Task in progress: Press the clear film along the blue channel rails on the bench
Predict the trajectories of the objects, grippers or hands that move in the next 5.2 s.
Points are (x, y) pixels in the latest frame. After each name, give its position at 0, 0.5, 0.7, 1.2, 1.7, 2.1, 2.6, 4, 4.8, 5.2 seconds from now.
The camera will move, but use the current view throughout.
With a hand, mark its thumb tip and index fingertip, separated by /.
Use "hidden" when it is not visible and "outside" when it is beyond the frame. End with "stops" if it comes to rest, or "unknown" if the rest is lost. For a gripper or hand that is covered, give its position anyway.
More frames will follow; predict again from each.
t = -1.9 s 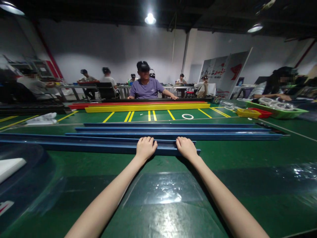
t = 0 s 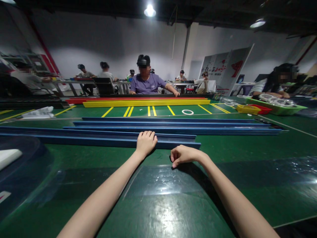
clear plastic film strip: (126, 182) (127, 182) (127, 182) (127, 181) (127, 181) (128, 179) (111, 143) (107, 136) (110, 136) (110, 136)
left hand: (156, 136)/(155, 134) (156, 136)/(155, 134) (156, 136)/(155, 134) (162, 133)/(160, 138) (160, 168)/(159, 160) (158, 166)/(156, 160) (146, 141)/(141, 140) (145, 130)/(143, 129) (161, 138)/(162, 134) (151, 136)/(153, 132)
right hand: (173, 169)/(173, 164) (176, 172)/(174, 166) (175, 171)/(175, 167) (174, 169)/(175, 167) (177, 167)/(176, 161) (177, 161)/(178, 157) (185, 136)/(181, 136) (179, 133)/(177, 134) (171, 133)/(170, 135) (184, 131)/(182, 134)

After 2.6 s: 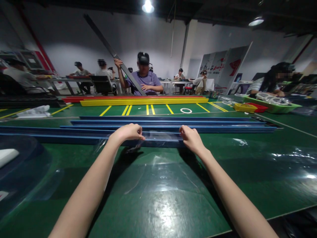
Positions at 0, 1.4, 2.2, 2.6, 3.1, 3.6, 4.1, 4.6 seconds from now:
clear plastic film strip: (110, 141) (105, 134) (108, 135) stops
left hand: (144, 139)/(139, 139) (143, 129)/(142, 128) (160, 136)/(160, 133) (149, 134)/(152, 131) (153, 133)/(155, 131) (163, 138)/(163, 133) (154, 136)/(155, 132) (162, 138)/(163, 133)
right hand: (183, 135)/(180, 134) (177, 132)/(175, 133) (170, 132)/(168, 133) (182, 130)/(181, 132) (184, 134)/(182, 134) (176, 135)/(174, 135) (183, 133)/(180, 133) (179, 134)/(178, 135)

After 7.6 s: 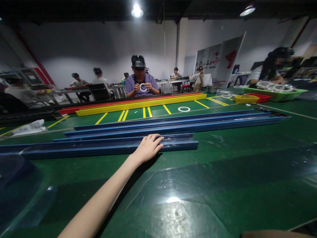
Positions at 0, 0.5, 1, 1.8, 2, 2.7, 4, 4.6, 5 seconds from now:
left hand: (163, 145)/(164, 139) (162, 145)/(164, 138) (162, 145)/(164, 138) (168, 141)/(169, 137) (169, 142)/(170, 136) (160, 141)/(161, 137) (162, 139)/(162, 134) (158, 144)/(159, 137) (160, 140)/(160, 135)

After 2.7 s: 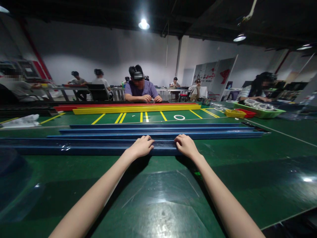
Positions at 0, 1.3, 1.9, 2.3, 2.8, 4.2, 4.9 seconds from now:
right hand: (178, 142)/(175, 144) (174, 146)/(172, 143) (181, 144)/(177, 141) (175, 146)/(172, 143) (172, 146)/(170, 142) (176, 147)/(172, 142) (170, 147)/(167, 142)

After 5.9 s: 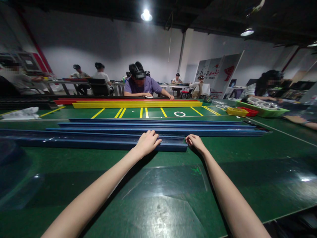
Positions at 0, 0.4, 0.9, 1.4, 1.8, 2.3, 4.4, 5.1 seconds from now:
left hand: (162, 140)/(158, 139) (171, 142)/(170, 141) (165, 141)/(166, 140) (164, 141)/(164, 144) (165, 141)/(163, 145) (165, 144)/(162, 147) unknown
right hand: (188, 138)/(186, 140) (186, 137)/(187, 142) (185, 140)/(186, 142) (183, 141)/(185, 142) stops

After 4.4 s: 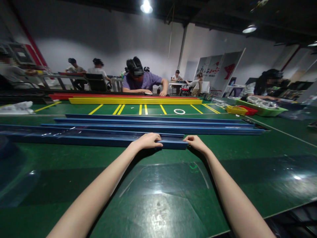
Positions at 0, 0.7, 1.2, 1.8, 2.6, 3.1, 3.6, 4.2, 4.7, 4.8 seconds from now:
right hand: (184, 141)/(184, 143) (182, 141)/(184, 143) (183, 141)/(184, 143) (183, 141)/(184, 143) (186, 130)/(186, 138) (170, 135)/(172, 140) stops

